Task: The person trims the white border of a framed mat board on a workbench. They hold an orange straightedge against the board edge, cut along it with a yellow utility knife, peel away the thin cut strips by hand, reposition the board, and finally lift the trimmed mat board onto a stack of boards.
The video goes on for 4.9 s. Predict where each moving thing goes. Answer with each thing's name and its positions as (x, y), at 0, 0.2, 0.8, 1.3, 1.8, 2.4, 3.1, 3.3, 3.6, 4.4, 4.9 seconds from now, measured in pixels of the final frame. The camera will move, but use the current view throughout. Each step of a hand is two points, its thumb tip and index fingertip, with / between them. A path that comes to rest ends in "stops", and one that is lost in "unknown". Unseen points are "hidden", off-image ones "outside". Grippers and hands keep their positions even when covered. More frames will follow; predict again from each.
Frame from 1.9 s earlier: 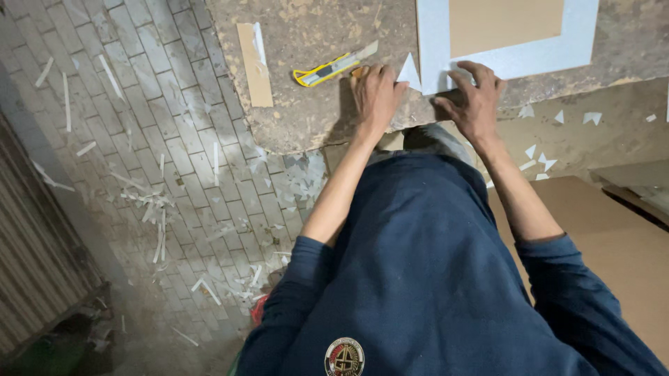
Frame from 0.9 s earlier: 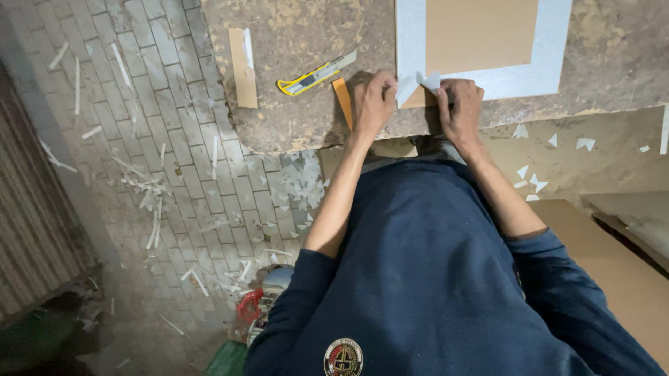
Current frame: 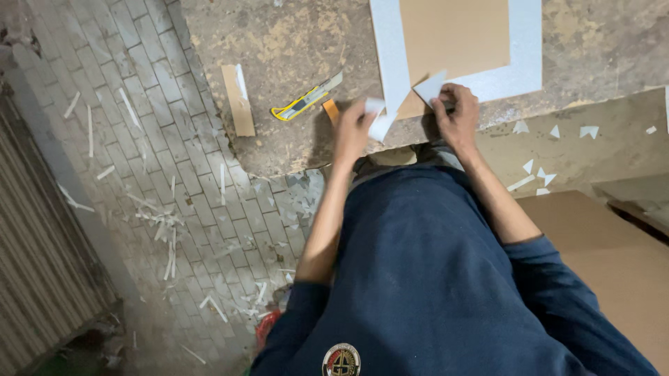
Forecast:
white triangular paper offcuts: (377, 117) (304, 199) hidden hidden hidden hidden hidden hidden hidden hidden hidden
left hand: (374, 115)/(371, 106) (298, 197)/(300, 190) (242, 120)/(236, 88) (239, 117)/(234, 89) (370, 119)/(403, 107) (378, 114)/(410, 94) (374, 116)/(405, 99) (374, 121)/(401, 103) (368, 128)/(397, 109) (374, 119)/(417, 101) (372, 134)/(406, 113)

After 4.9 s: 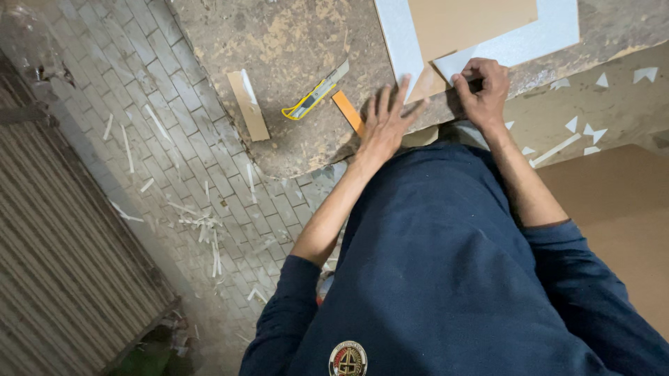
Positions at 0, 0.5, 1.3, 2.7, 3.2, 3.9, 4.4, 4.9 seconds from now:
white-bordered tan mat board: (477, 38) (477, 38) (477, 38) (477, 38) outside outside outside hidden
orange straightedge: (349, 114) (354, 114) (452, 75) (381, 61) (350, 100) stops
left hand: (393, 120)/(428, 92) (363, 119)/(334, 102) (445, 85)/(442, 57) (382, 74)/(369, 52) (399, 81)/(381, 56) (406, 66)/(376, 26) (576, 39)/outside outside
right hand: (449, 66)/(462, 57) (421, 110)/(420, 86) (470, 88)/(474, 73) (485, 85)/(484, 71) (545, 42)/outside (602, 6)/outside outside outside

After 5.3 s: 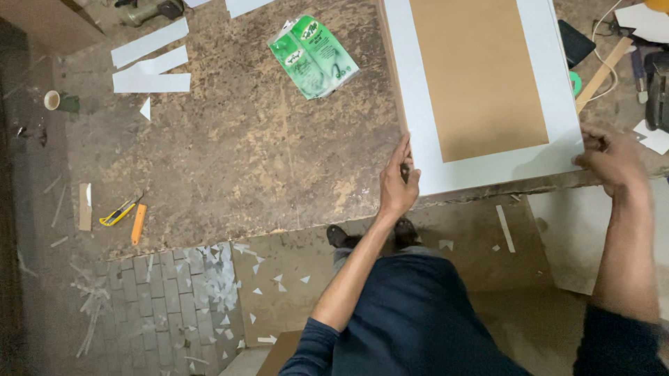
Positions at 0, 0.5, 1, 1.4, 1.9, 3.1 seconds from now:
white-bordered tan mat board: (481, 84) (484, 82) (487, 95) (489, 105) (494, 89) (494, 74)
left hand: (417, 171)/(404, 133) (422, 171)/(412, 131) (434, 194)/(413, 152) (434, 200)/(420, 160) (439, 198)/(424, 157) (443, 200)/(424, 161)
right hand: (574, 159)/(571, 124) (580, 159)/(572, 133) (560, 181)/(581, 136) (570, 176)/(582, 147) (578, 168)/(591, 140) (574, 169)/(592, 137)

